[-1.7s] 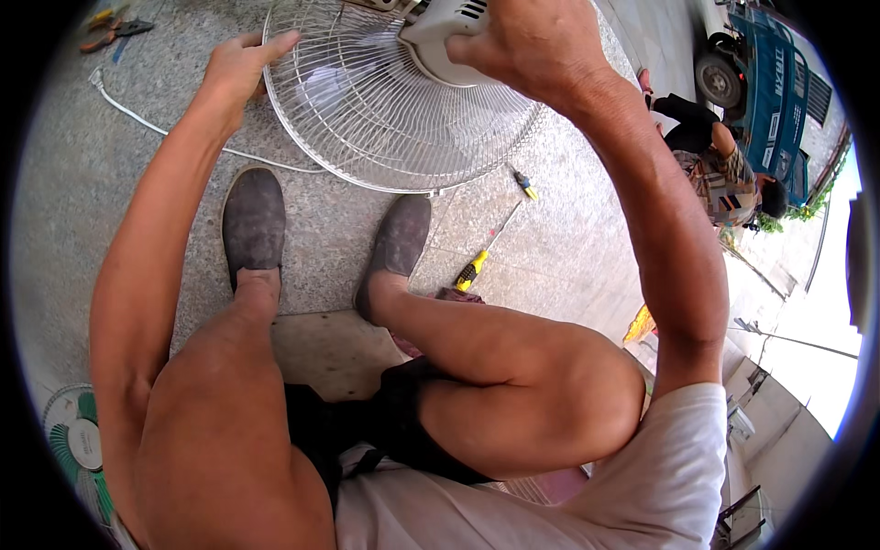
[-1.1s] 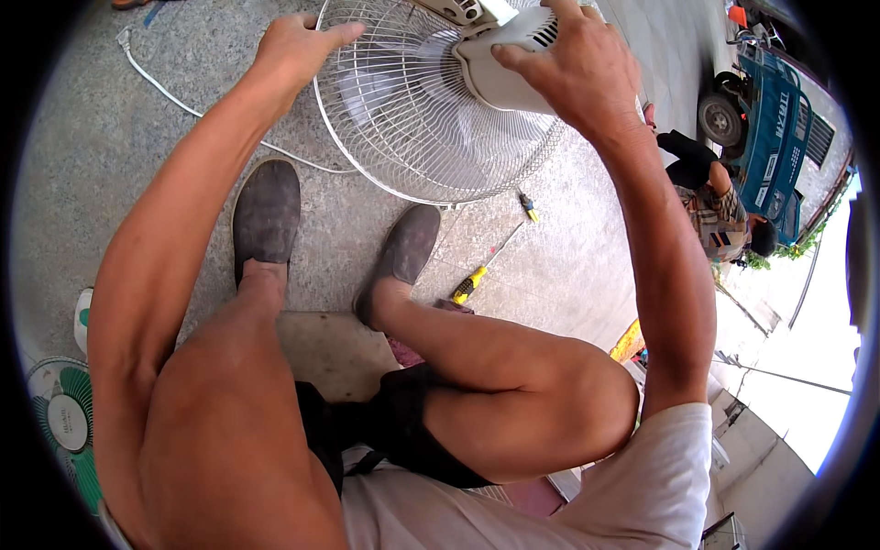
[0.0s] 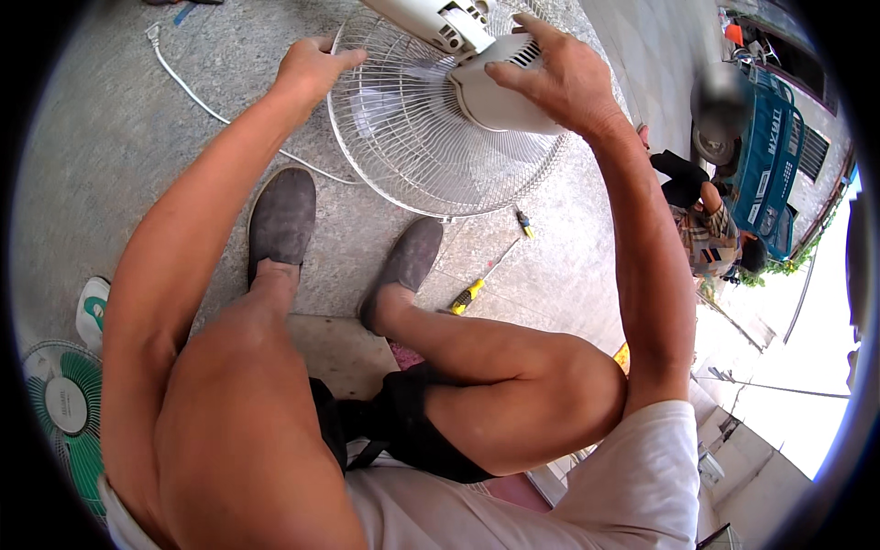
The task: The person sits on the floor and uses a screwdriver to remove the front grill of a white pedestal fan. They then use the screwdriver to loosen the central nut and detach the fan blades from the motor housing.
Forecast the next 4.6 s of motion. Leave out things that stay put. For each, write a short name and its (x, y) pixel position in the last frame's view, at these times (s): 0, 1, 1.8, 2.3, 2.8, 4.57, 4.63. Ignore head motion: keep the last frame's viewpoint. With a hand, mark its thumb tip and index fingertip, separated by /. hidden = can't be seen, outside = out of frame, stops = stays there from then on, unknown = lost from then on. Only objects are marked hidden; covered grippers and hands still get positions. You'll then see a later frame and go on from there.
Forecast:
white pedestal fan: (461, 80) (515, 106) stops
long yellow and black screwdriver: (481, 280) (481, 280) (516, 257) (580, 136) (561, 124) (517, 146) (510, 141)
left hand: (364, 54)/(342, 50) (501, 106)/(538, 27) (492, 111)/(541, 25) (494, 119)/(542, 29) (496, 123)/(543, 33) (494, 99)/(533, 8) (496, 99)/(535, 8)
right hand: (487, 72)/(515, 19) (540, 213)/(541, 219) (502, 277)/(507, 263) (546, 175)/(591, 155) (528, 173)/(569, 145) (485, 154)/(467, 153) (488, 153)/(470, 152)

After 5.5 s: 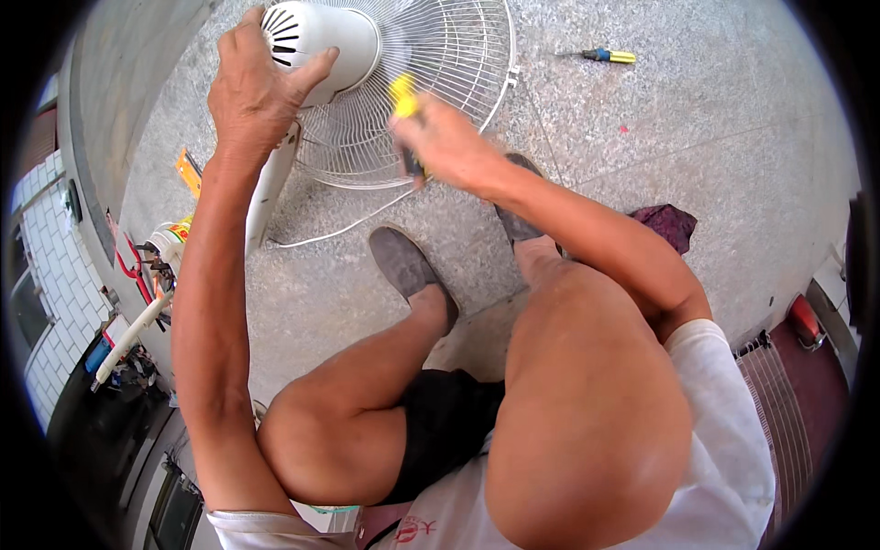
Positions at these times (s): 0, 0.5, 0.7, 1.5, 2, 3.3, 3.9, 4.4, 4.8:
white pedestal fan: (344, 48) (343, 45) (343, 45) (335, 36) (331, 30) (325, 34) (323, 44) (289, 60) outside
long yellow and black screwdriver: (399, 80) (405, 48) (397, 56) (441, 59) (441, 51) (475, 63) outside outside outside
left hand: (327, 56)/(258, 11) (335, 47)/(255, 11) (337, 45)/(257, 8) (328, 37)/outside (329, 28)/outside (305, 46)/(239, 25) (335, 130)/(317, 119) (341, 133)/(317, 124) (344, 201)/(281, 164)
right hand: (409, 98)/(413, 104) (374, 101)/(384, 112) (373, 95)/(381, 103) (429, 91)/(436, 100) (428, 83)/(434, 94) (460, 93)/(463, 95) outside outside outside

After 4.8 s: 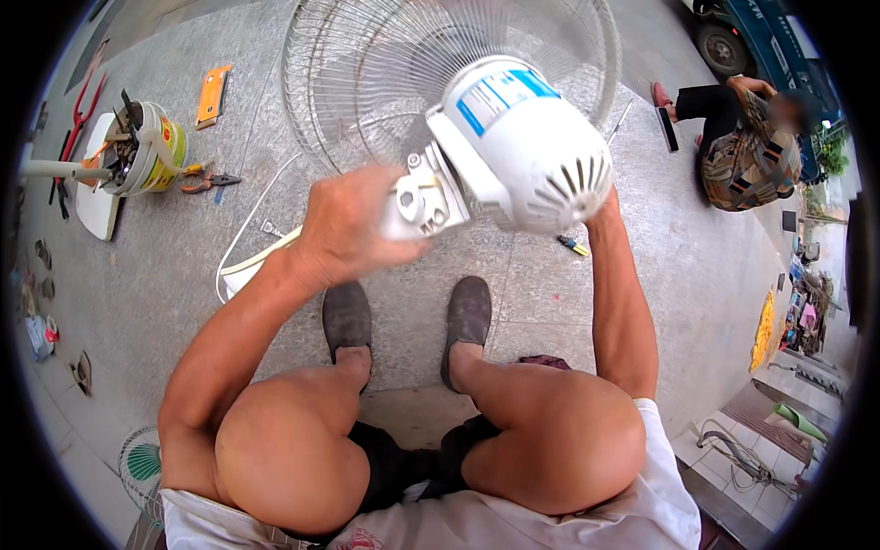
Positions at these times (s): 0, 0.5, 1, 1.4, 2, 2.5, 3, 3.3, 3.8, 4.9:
white pedestal fan: (484, 99) (492, 157) (423, 229) (446, 223) (422, 182) (404, 167) (381, 182) (414, 166) (409, 172) (417, 187)
long yellow and black screwdriver: (615, 128) (567, 201) (516, 271) (565, 254) (520, 248) (513, 241) (506, 265) (507, 266) (520, 255) (567, 248)
left hand: (416, 239)/(406, 177) (394, 269)/(408, 213) (312, 303)/(342, 252) (322, 265)/(378, 219) (294, 170)/(359, 132) (286, 141)/(337, 110) (415, 159)/(403, 71) (430, 209)/(429, 106) (423, 205)/(432, 118) (365, 252)/(407, 159)
right hand: (587, 151)/(570, 151) (577, 213)/(558, 212) (505, 268)/(494, 268) (553, 249)/(538, 247) (512, 246)/(498, 249) (500, 244)/(491, 252) (490, 267)/(484, 271) (493, 269)/(486, 274) (508, 255)/(496, 264) (555, 266)/(555, 240)

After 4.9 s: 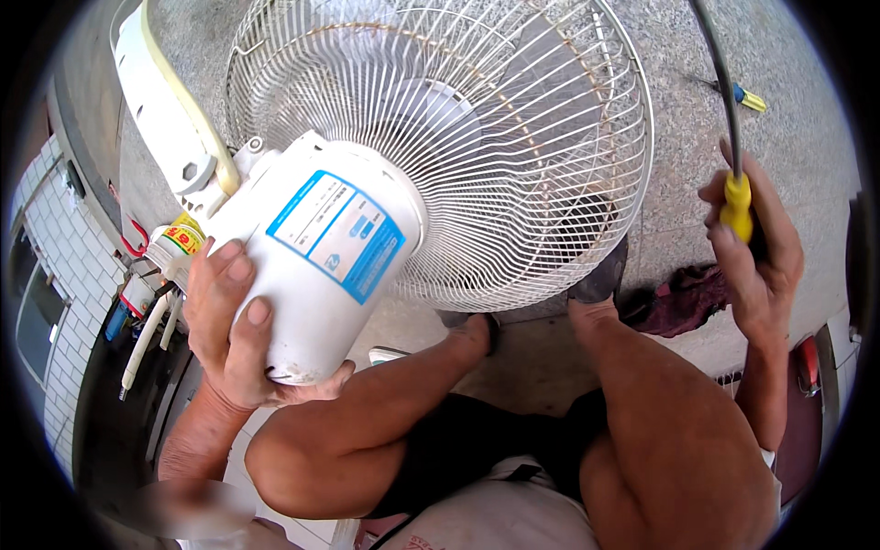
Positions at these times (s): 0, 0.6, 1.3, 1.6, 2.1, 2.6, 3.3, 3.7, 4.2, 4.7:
white pedestal fan: (364, 199) (371, 188) (351, 197) (347, 190) (381, 190) (385, 222) (382, 207) (380, 203) (386, 204) (388, 211)
long yellow and black screwdriver: (737, 179) (710, 139) (700, 171) (648, 149) (348, 188) outside hidden hidden hidden hidden
left hand: (346, 365)/(261, 294) (378, 347)/(309, 240) (388, 336)/(323, 231) (406, 339)/(358, 233) (394, 324)/(391, 249) (387, 321)/(352, 234) (397, 328)/(348, 238) (407, 335)/(347, 238) (401, 336)/(355, 234) (390, 307)/(297, 235)
right hand: (711, 226)/(712, 149) (780, 271)/(801, 181) (803, 268)/(825, 200) (769, 253)/(791, 189) (549, 51)/(584, 28) unknown

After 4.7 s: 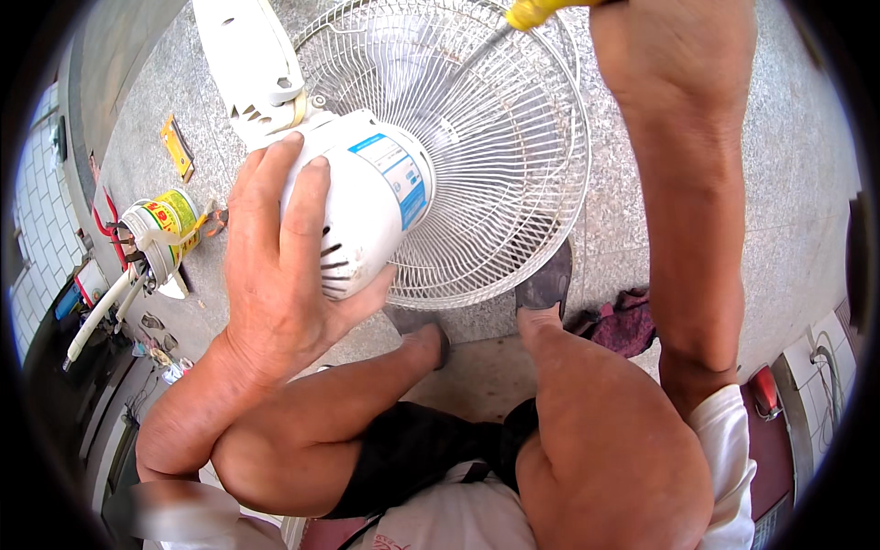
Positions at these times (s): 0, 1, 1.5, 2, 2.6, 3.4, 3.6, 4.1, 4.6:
white pedestal fan: (385, 168) (413, 189) (388, 189) (382, 187) (381, 186) (393, 193) (398, 192) (409, 199) (400, 205)
long yellow and black screwdriver: (517, 19) (600, 253) stops
short blue and yellow screwdriver: (666, 129) (666, 129) (667, 132) (427, 58) (371, 47) (391, 88) (423, 55) (488, 115) (488, 161)
left hand: (364, 265)/(324, 157) (355, 290)/(339, 205) (359, 288)/(343, 199) (364, 293)/(346, 202) (365, 293)/(350, 202) (360, 277)/(353, 184) (363, 277)/(353, 180) (371, 276)/(351, 182) (356, 269)/(345, 179)

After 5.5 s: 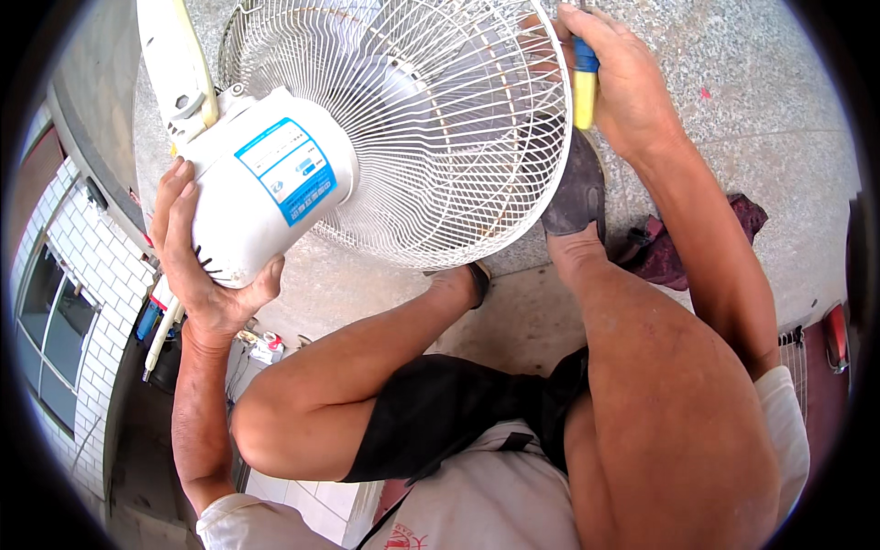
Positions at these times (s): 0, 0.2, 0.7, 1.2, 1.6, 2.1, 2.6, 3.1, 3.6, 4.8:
white pedestal fan: (309, 154) (326, 141) (326, 145) (311, 158) (304, 167) (295, 181) (300, 179) (314, 169) (322, 168) (319, 156)
short blue and yellow screwdriver: (586, 62) (576, 73) (633, 35) (479, 171) (435, 161) (349, 128) (252, 165) (264, 165) (279, 108) (432, 39)
left hand: (280, 248)/(194, 180) (292, 227)/(216, 156) (305, 224)/(228, 150) (309, 217)/(232, 149) (314, 214)/(242, 149) (311, 216)/(228, 150) (312, 219)/(233, 154) (315, 195)/(228, 136) (310, 202)/(223, 138) (296, 219)/(202, 164)
right hand: (550, 26)/(536, 33) (552, 12)/(538, 18) outside (469, 186)/(451, 138) (428, 176)/(422, 111) (373, 175)/(343, 119) (261, 185)/(274, 152) (233, 170)/(255, 122) (263, 111)/(269, 88) (450, 1)/(461, 13)

